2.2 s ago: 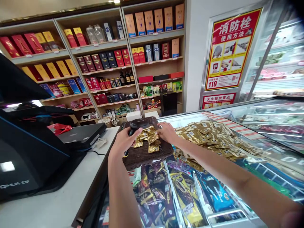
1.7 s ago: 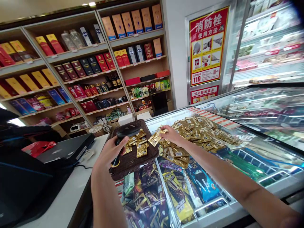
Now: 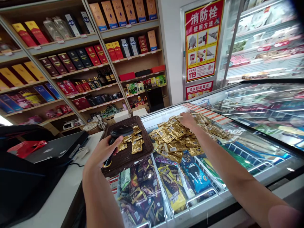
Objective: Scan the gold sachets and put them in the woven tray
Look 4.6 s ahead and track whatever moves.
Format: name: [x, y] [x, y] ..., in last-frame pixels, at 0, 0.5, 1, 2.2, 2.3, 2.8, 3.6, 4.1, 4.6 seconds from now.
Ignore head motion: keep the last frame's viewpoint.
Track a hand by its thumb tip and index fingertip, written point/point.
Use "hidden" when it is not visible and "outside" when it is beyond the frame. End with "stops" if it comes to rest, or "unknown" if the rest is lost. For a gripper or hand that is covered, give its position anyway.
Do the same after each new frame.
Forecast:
black handheld barcode scanner: [119, 133] [96, 142] [103, 139] [129, 129] [130, 129] [131, 129] [130, 129] [110, 139] [93, 143]
gold sachet: hidden hidden [131, 146] [157, 120] [158, 119] [177, 108] [193, 117] hidden hidden
left hand: [125, 137]/[119, 146] [103, 143]/[101, 150] [108, 141]/[107, 148] [134, 133]/[128, 142] [135, 133]/[129, 143] [136, 134]/[130, 143] [136, 135]/[129, 142] [118, 141]/[113, 149] [100, 144]/[100, 151]
right hand: [181, 119]/[180, 116] [138, 139]/[132, 133] [135, 151]/[132, 147] [162, 122]/[160, 122] [162, 122]/[160, 122] [181, 110]/[181, 104] [197, 118]/[196, 119] [160, 122]/[159, 121] unknown

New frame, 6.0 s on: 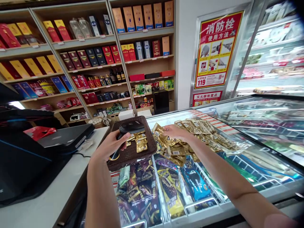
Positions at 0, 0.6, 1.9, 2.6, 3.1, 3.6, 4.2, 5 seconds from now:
black handheld barcode scanner: [128, 129] [139, 127] [113, 135] [106, 135] [126, 128] [144, 131] [144, 131] [140, 129]
gold sachet: [159, 130] [164, 122] hidden hidden hidden hidden hidden hidden
gold sachet: hidden hidden hidden [130, 134] [166, 125] [170, 128] [170, 129] hidden
left hand: [131, 133]/[127, 142] [142, 132]/[135, 140] [120, 136]/[116, 142] [113, 136]/[111, 142] [131, 132]/[126, 139] [146, 137]/[139, 144] [146, 136]/[139, 142] [142, 135]/[135, 143]
right hand: [162, 134]/[165, 135] [166, 126]/[171, 125] [158, 130]/[161, 130] [131, 136]/[133, 135] [165, 121]/[168, 122] [167, 121]/[172, 125] [168, 120]/[171, 125] [170, 141]/[166, 141]

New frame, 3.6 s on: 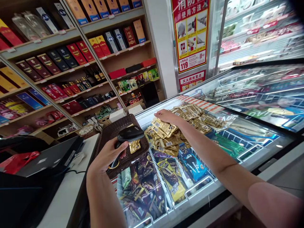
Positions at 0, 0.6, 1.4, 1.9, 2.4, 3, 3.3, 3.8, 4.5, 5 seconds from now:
black handheld barcode scanner: [127, 135] [128, 135] [123, 134] [91, 151] [84, 153] [95, 144] [102, 139] [123, 132] [129, 132] [128, 132]
gold sachet: hidden hidden hidden hidden [123, 140] [128, 137] [142, 132] [156, 120] [158, 119] [163, 125]
left hand: [130, 142]/[126, 150] [131, 141]/[126, 147] [126, 140]/[122, 149] [98, 152]/[97, 159] [89, 154]/[93, 158] [102, 146]/[104, 151] [109, 143]/[108, 148] [127, 138]/[124, 145] [133, 138]/[129, 143] [132, 139]/[128, 145]
right hand: [153, 116]/[159, 119] [154, 115]/[158, 120] [161, 135]/[158, 136] [141, 133]/[141, 134] [124, 144]/[125, 141] [131, 138]/[130, 133] [145, 133]/[146, 128] [159, 127]/[160, 122] [163, 123]/[163, 120] [169, 131]/[166, 128]

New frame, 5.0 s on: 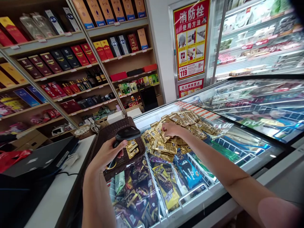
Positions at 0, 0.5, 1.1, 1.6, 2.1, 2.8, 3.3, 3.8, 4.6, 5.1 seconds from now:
black handheld barcode scanner: [125, 135] [110, 139] [77, 156] [80, 153] [80, 151] [95, 139] [137, 132] [142, 133] [129, 130] [129, 130]
gold sachet: hidden hidden hidden [115, 145] [113, 145] [145, 131] [165, 128] [167, 126] [200, 111] [190, 115]
left hand: [129, 141]/[124, 147] [115, 143]/[112, 150] [83, 153]/[87, 160] [86, 153]/[90, 157] [87, 152]/[90, 157] [101, 143]/[101, 149] [141, 139]/[136, 143] [146, 140]/[141, 144] [134, 137]/[128, 145] [133, 137]/[127, 144]
right hand: [166, 136]/[163, 133] [159, 133]/[160, 132] unknown

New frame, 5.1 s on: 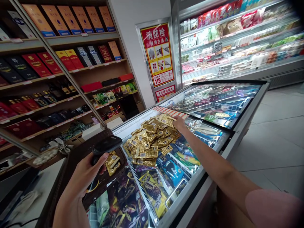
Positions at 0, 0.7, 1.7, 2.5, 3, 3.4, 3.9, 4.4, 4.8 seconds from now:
black handheld barcode scanner: [105, 146] [83, 164] [59, 170] [99, 153] [99, 152] [95, 153] [95, 152] [86, 159] [60, 174]
gold sachet: [87, 176] [87, 176] [96, 164] [131, 132] [134, 131] [156, 116] hidden hidden hidden
left hand: [109, 152]/[104, 162] [91, 166]/[86, 176] [68, 170]/[70, 178] [102, 159]/[100, 167] [104, 158]/[101, 167] [100, 158]/[98, 167] [103, 158]/[97, 168] [93, 163]/[89, 175] [70, 174]/[70, 183]
right hand: [174, 122]/[173, 118] [152, 128]/[151, 127] [102, 167]/[101, 160] [136, 131]/[134, 131] [139, 129]/[137, 128] [160, 114]/[158, 112] unknown

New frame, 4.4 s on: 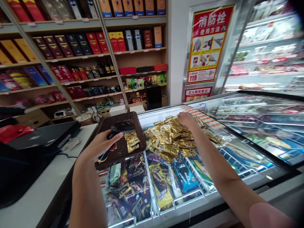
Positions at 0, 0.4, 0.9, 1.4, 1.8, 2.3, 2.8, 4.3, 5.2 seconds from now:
black handheld barcode scanner: [120, 129] [100, 132] [97, 132] [106, 126] [135, 126] [144, 127] [146, 128] [130, 127] [106, 130]
gold sachet: hidden [128, 136] [129, 138] [144, 135] [159, 131] [166, 130] [167, 129] [175, 130] hidden
gold sachet: hidden hidden hidden [133, 144] [133, 144] [133, 144] [133, 144] [133, 144] [122, 142]
left hand: [125, 134]/[118, 142] [107, 135]/[104, 142] [103, 135]/[101, 142] [110, 133]/[108, 138] [139, 131]/[133, 137] [147, 135]/[142, 138] [150, 136]/[144, 139] [135, 134]/[129, 139] [111, 135]/[109, 140]
right hand: [175, 119]/[175, 119] [129, 141]/[131, 135] [130, 138]/[129, 136] unknown

